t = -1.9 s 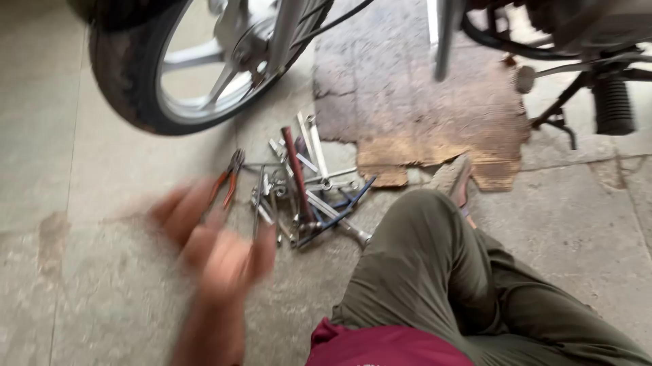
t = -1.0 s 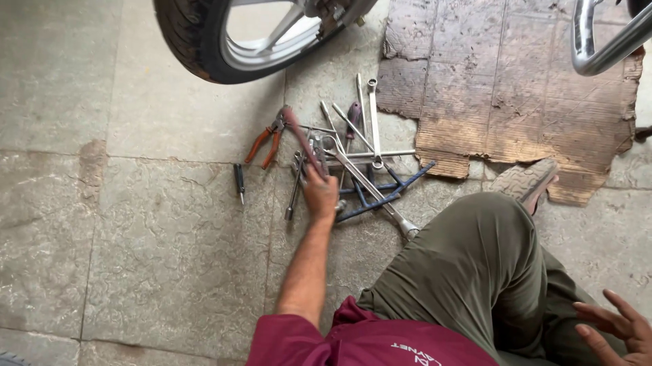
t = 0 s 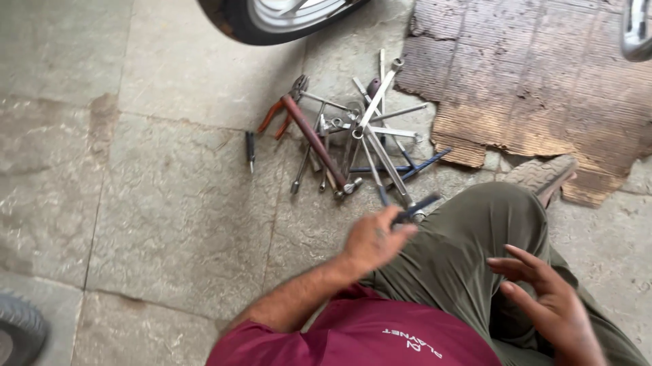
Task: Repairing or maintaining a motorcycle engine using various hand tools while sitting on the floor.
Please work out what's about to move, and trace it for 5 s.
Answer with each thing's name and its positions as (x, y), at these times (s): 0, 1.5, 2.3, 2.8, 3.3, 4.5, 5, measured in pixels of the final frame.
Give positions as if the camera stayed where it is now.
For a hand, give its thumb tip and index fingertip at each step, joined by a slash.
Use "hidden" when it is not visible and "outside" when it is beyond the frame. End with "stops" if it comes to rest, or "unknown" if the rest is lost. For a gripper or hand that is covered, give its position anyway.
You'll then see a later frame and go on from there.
blue T-handle socket wrench: (385, 198) (461, 224) (514, 209) (575, 242) (623, 269) hidden hidden
steel ring spanner: (347, 153) (350, 133) (552, 237) (623, 306) outside hidden hidden
steel bar handle with socket: (387, 115) (387, 115) (387, 115) (387, 115) (387, 115) (301, 132) (210, 215)
left hand: (412, 229)/(398, 224) (351, 151)/(341, 146) (427, 224)/(425, 192) (307, 180)/(294, 166) (341, 125)/(340, 121) (283, 161)/(257, 139) (218, 242)/(214, 241)
right hand: (505, 285)/(516, 248) (480, 262)/(474, 229) (517, 270)/(518, 269) unknown

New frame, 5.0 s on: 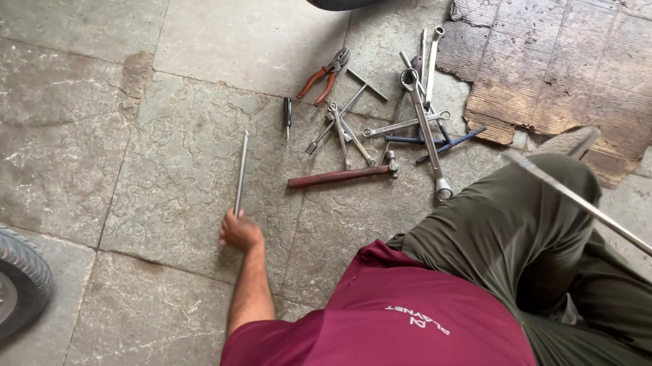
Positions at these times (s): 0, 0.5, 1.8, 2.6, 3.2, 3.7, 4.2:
blue T-handle socket wrench: hidden hidden (434, 114) (401, 92) (405, 80) (425, 84) (473, 115)
steel ring spanner: hidden hidden (435, 93) (389, 80) (400, 67) (434, 66) (490, 94)
small steel ring spanner: (356, 140) (356, 140) (356, 140) (336, 133) (341, 141) (416, 200) (421, 189)
left hand: (244, 208)/(239, 207) (234, 221)/(229, 221) (237, 227)/(235, 229) (354, 133)/(345, 135) (352, 144)/(341, 146) (414, 211)/(411, 209) (436, 151)/(433, 146)

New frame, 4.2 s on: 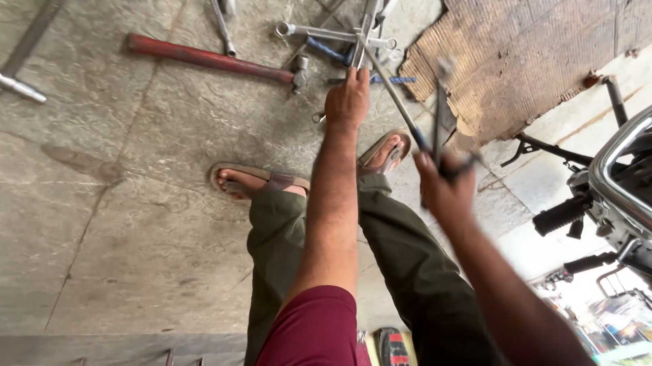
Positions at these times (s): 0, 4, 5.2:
blue T-handle socket wrench: (410, 122) hidden outside
steel ring spanner: (440, 112) hidden outside
small steel ring spanner: (322, 117) hidden outside

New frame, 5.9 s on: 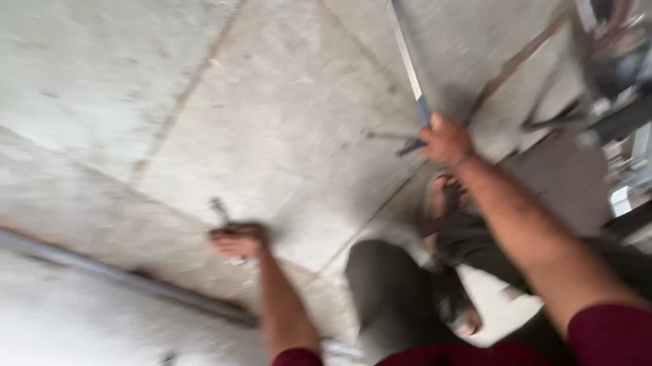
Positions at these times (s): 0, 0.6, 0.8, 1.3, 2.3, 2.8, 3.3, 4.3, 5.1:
blue T-handle socket wrench: (417, 89) (431, 128) (463, 154) (599, 323) outside outside outside outside (645, 293)
steel ring spanner: (389, 135) (398, 174) stops
small steel ring spanner: (224, 220) (254, 231) (244, 230) (259, 220) (374, 166) stops
left hand: (231, 238)/(218, 245) (261, 238)/(241, 243) (253, 235)/(228, 240) (262, 234)/(252, 238) unknown
right hand: (418, 159)/(425, 149) (423, 177)/(427, 167) (456, 173)/(463, 168) (605, 354)/(603, 333) outside outside outside (592, 297)/(585, 292) (577, 288)/(579, 287)

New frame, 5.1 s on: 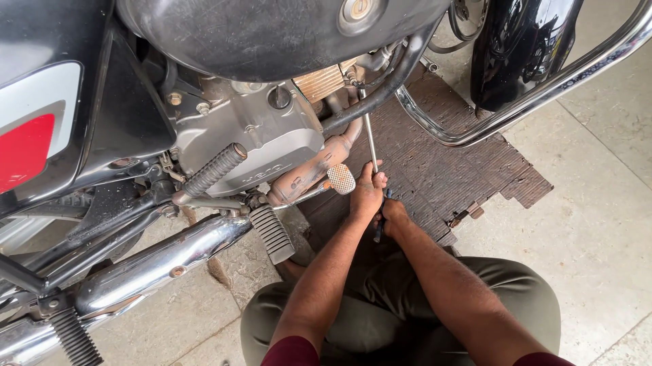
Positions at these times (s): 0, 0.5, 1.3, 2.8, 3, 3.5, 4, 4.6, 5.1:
left hand: (382, 173)/(381, 161) (383, 176)/(376, 160) (382, 191)/(378, 191) (389, 191)/(377, 206) (382, 194)/(369, 203) (374, 180)/(369, 192) (368, 175)/(391, 182) (362, 174)/(378, 195) (358, 182)/(343, 187)
right hand: (381, 200)/(375, 203) (382, 189)/(374, 195) (381, 189)/(378, 187) (389, 199)/(383, 187) (378, 207)/(390, 195) (378, 202)/(396, 199) (387, 212)/(409, 192) (370, 209)/(367, 190) (380, 193)/(391, 184)

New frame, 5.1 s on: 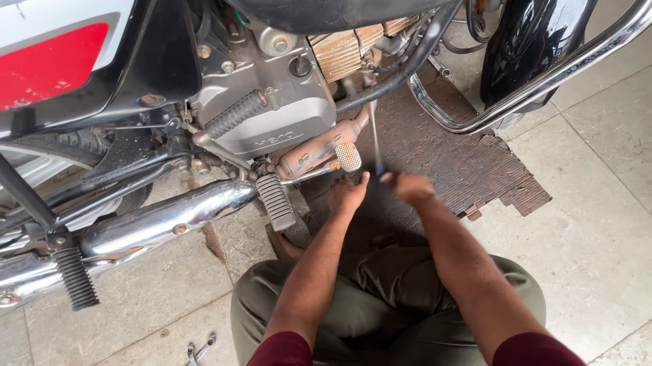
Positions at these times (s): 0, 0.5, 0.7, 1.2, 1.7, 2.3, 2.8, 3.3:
left hand: (368, 175)/(352, 181) (373, 177)/(382, 188) (377, 188)/(377, 189) (378, 196)/(375, 199) (378, 193)/(376, 196) (377, 193)/(374, 198) (379, 193)/(375, 196) (377, 190)/(370, 190)
right hand: (388, 188)/(399, 182) (383, 203)/(384, 189) (374, 184)/(377, 167) (378, 164)/(376, 162) (376, 163)/(373, 157) (377, 163)/(374, 157) (379, 161)/(375, 152) (377, 185)/(385, 179)

